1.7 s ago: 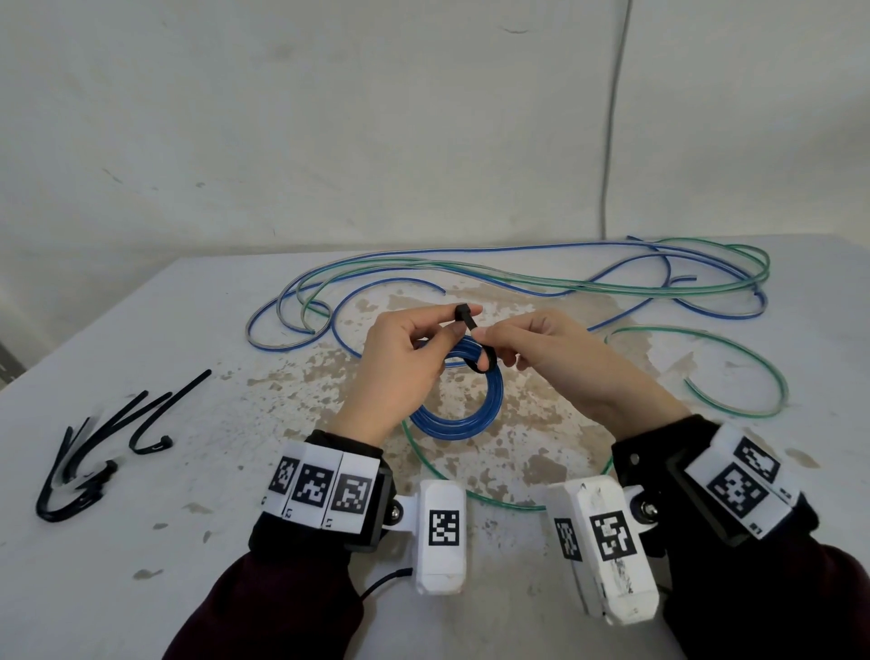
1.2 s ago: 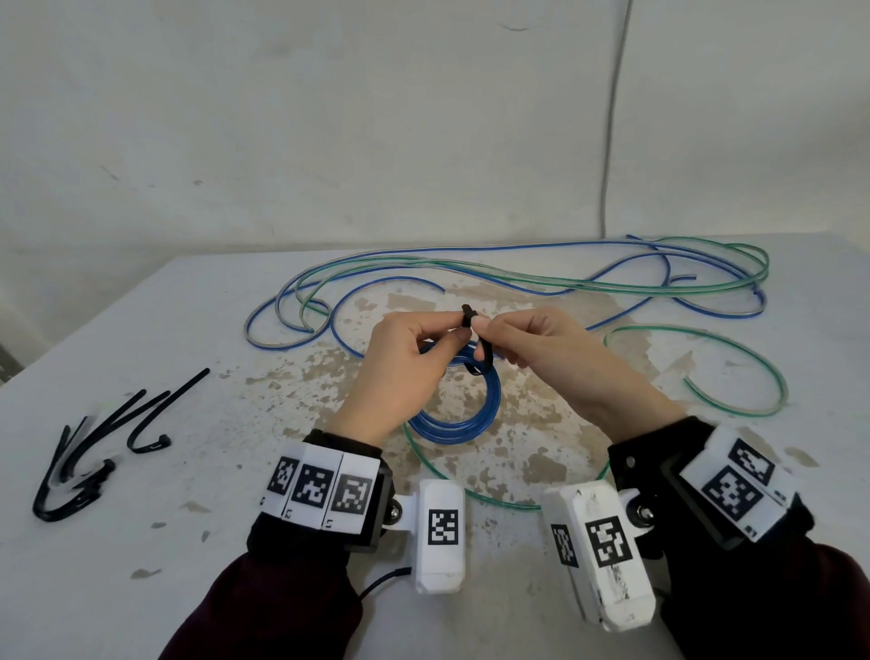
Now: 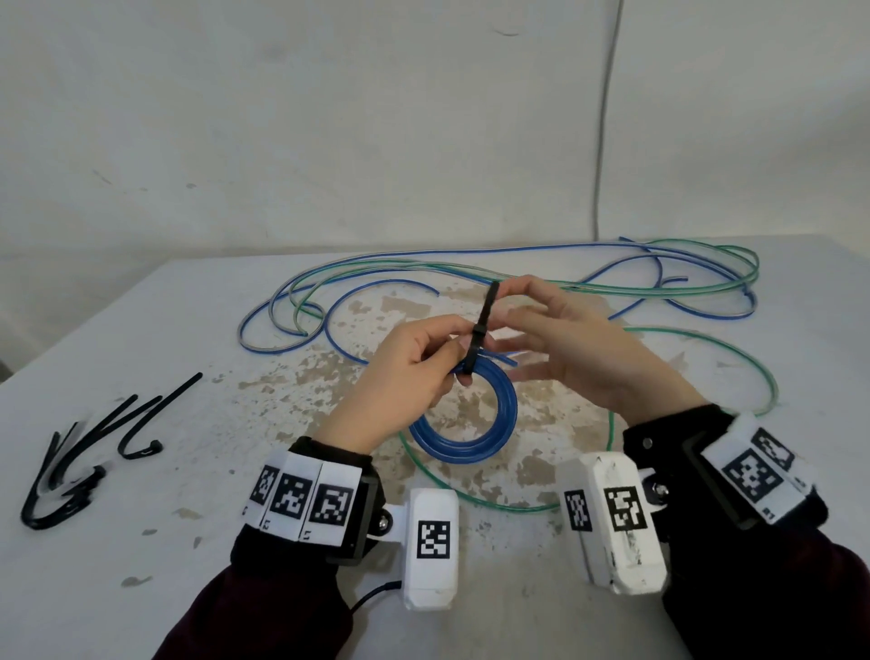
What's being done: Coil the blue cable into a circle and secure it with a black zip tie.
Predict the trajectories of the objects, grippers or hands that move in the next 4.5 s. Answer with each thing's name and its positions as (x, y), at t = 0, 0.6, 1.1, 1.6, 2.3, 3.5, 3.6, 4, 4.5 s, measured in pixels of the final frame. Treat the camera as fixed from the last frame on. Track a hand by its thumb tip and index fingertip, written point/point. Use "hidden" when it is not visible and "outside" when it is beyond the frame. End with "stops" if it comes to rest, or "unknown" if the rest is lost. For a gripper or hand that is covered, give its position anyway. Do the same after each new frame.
coiled blue cable: (464, 410) (464, 400) (466, 400) (481, 402) (482, 404) (463, 408) (462, 408) (492, 398) (467, 401)
black zip tie: (481, 327) (468, 323) (472, 326) (503, 315) (503, 313) (502, 317) (501, 316) (515, 309) (501, 309)
left hand: (458, 332)/(494, 338) (454, 333)/(484, 337) (466, 349)/(490, 334) (477, 347)/(504, 332) (477, 348)/(501, 346) (490, 343)/(488, 366) (491, 341)/(487, 366) (485, 339)/(498, 361) (476, 339)/(464, 366)
right hand: (486, 311)/(482, 301) (467, 363)/(455, 289) (474, 314)/(451, 321) (505, 294)/(491, 304) (491, 312)/(496, 316) (489, 316)/(498, 324) (489, 317)/(498, 324) (505, 305)/(505, 305) (485, 324)/(488, 307)

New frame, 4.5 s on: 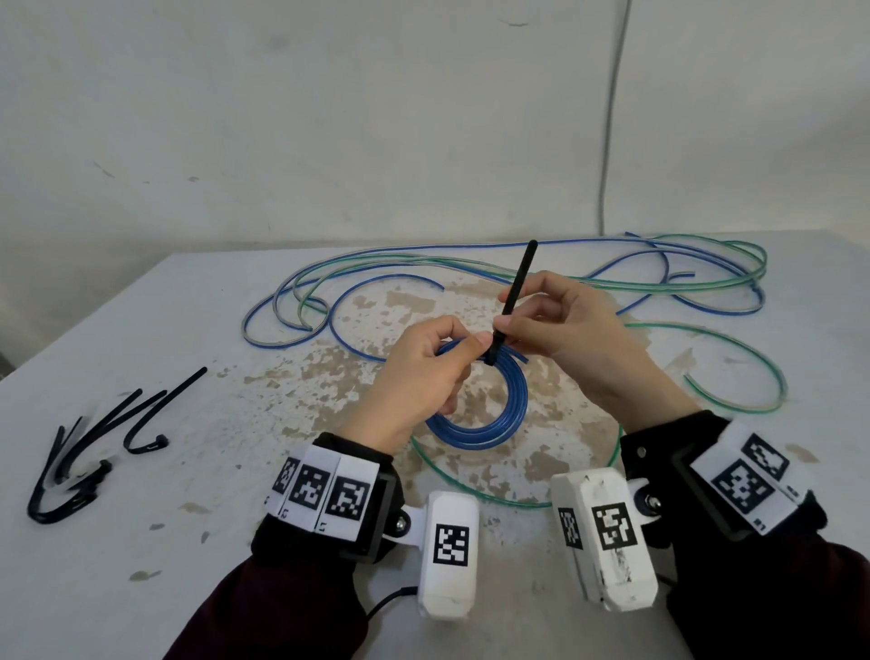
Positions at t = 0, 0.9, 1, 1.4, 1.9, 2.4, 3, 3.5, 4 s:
coiled blue cable: (476, 396) (468, 394) (466, 395) (469, 394) (470, 403) (463, 399) (469, 404) (467, 401) (451, 406)
black zip tie: (510, 303) (495, 296) (493, 297) (497, 310) (497, 313) (501, 307) (498, 306) (503, 307) (491, 300)
left hand: (484, 334)/(473, 361) (474, 331)/(471, 356) (474, 331)/(466, 354) (467, 327)/(459, 352) (475, 333)/(488, 355) (488, 337)/(499, 348) (489, 336)/(495, 357) (490, 338)/(496, 352) (477, 333)/(481, 353)
right hand: (493, 319)/(497, 302) (489, 338)/(479, 292) (488, 337)/(475, 293) (492, 319)/(493, 314) (487, 323)/(499, 325) (488, 314)/(505, 323) (488, 312)/(500, 317) (485, 316)/(512, 322) (469, 309)/(494, 317)

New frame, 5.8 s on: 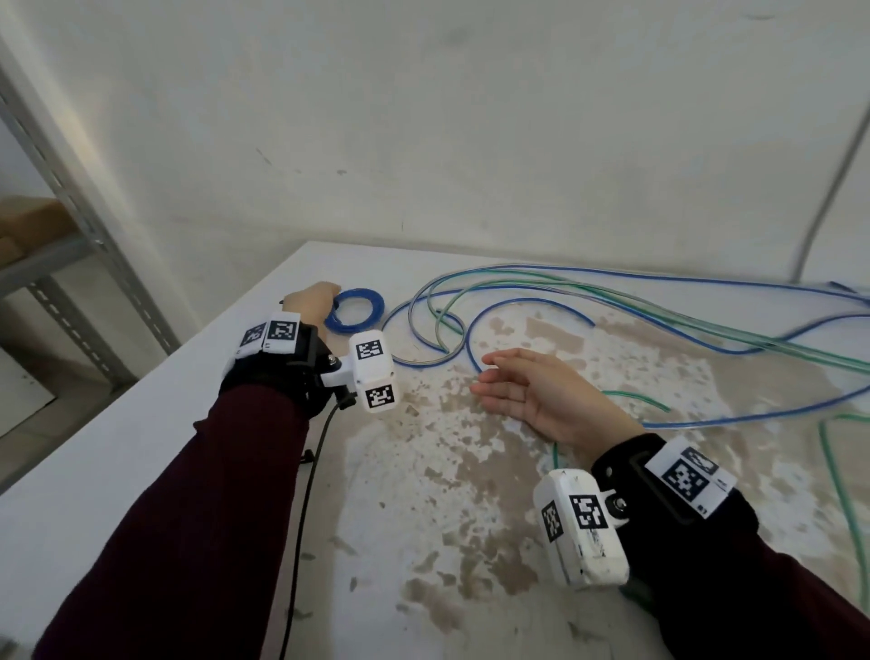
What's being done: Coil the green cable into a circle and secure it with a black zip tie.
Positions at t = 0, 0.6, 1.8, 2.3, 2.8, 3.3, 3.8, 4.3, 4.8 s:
green cable: (556, 456) (567, 487) (771, 473) (699, 428) (712, 425) (717, 454) (729, 450) (718, 425) (713, 414)
left hand: (344, 290)/(327, 298) (507, 392)/(563, 394) (729, 400)/(725, 420) (680, 391)/(688, 401) (688, 399)/(702, 376) (723, 400)/(708, 453) (726, 426)/(738, 475) (685, 380)/(694, 428) (688, 373)/(709, 416)
right hand: (494, 357)/(483, 358) (554, 487)/(575, 489) (745, 383)/(744, 432) (744, 393)/(695, 436) (759, 378)/(758, 431) (746, 394)/(732, 452) (757, 387)/(751, 448) (773, 380)/(794, 440) (783, 380)/(774, 425)

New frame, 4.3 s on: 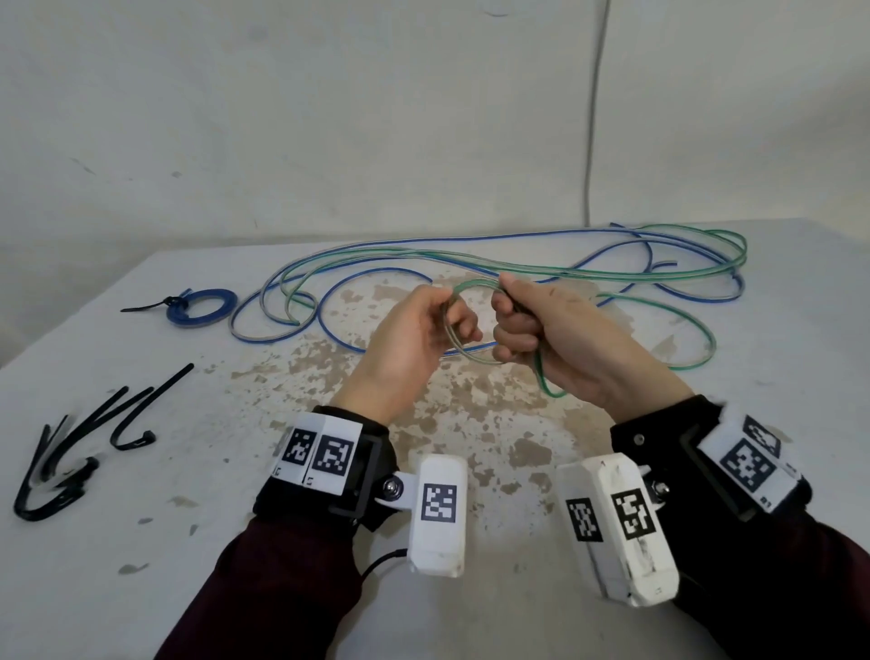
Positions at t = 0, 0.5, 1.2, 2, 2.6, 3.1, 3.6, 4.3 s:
green cable: (483, 321) (477, 313) (471, 314) (454, 302) (475, 322) (430, 284) (432, 281) (432, 289)
left hand: (448, 289)/(448, 319) (443, 281)/(455, 307) (437, 275)/(450, 307) (410, 261)/(433, 288) (454, 282)/(465, 313) (384, 245)/(402, 275) (385, 250)/(408, 277) (393, 255)/(414, 282)
right hand: (497, 273)/(504, 309) (501, 271)/(490, 301) (494, 276)/(491, 313) (482, 287)/(452, 320) (496, 272)/(498, 309) (482, 291)/(449, 307) (480, 283)/(440, 286) (471, 298)/(437, 307)

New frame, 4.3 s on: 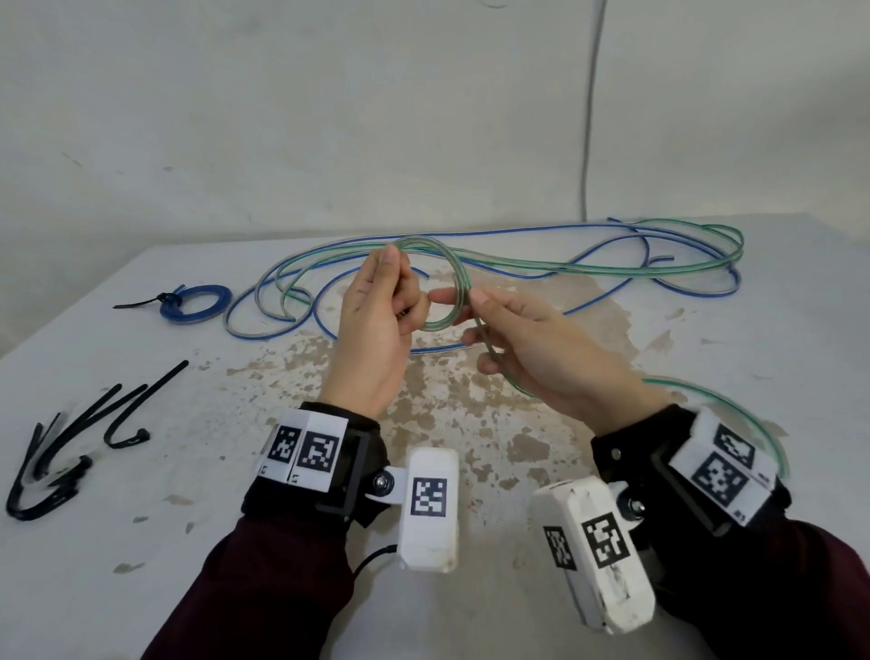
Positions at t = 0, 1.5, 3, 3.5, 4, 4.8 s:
green cable: (430, 284) (486, 347) (490, 333) (477, 316) (476, 319) (468, 318)
left hand: (390, 249)/(411, 277) (477, 289)/(467, 336) (468, 285)/(465, 333) (448, 265)/(450, 316) (459, 269)/(447, 314) (444, 266)/(439, 310)
right hand: (468, 293)/(434, 302) (482, 286)/(488, 339) (495, 274)/(488, 321) (504, 272)/(486, 325) (483, 344)/(475, 325) (476, 343)/(480, 324)

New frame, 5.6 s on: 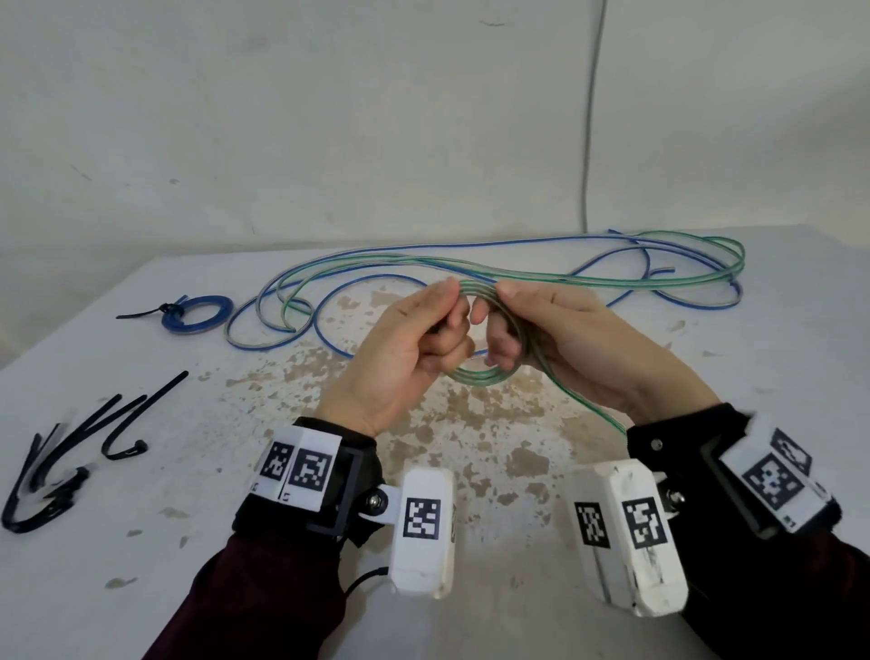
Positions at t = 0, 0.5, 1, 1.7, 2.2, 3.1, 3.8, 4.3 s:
green cable: (476, 332) (472, 315) (458, 315) (473, 330) (485, 356) (488, 367) (481, 335) (459, 315)
left hand: (450, 279)/(452, 326) (437, 277)/(436, 325) (426, 274)/(432, 312) (445, 284)/(453, 331) (469, 303)/(464, 354) (473, 318)/(465, 360) (448, 285)/(454, 326) (411, 268)/(427, 305)
right hand: (500, 286)/(476, 327) (500, 271)/(485, 307) (497, 281)/(466, 321) (493, 282)/(477, 332) (483, 293)/(489, 341) (482, 298)/(493, 348) (498, 276)/(475, 319) (505, 274)/(466, 310)

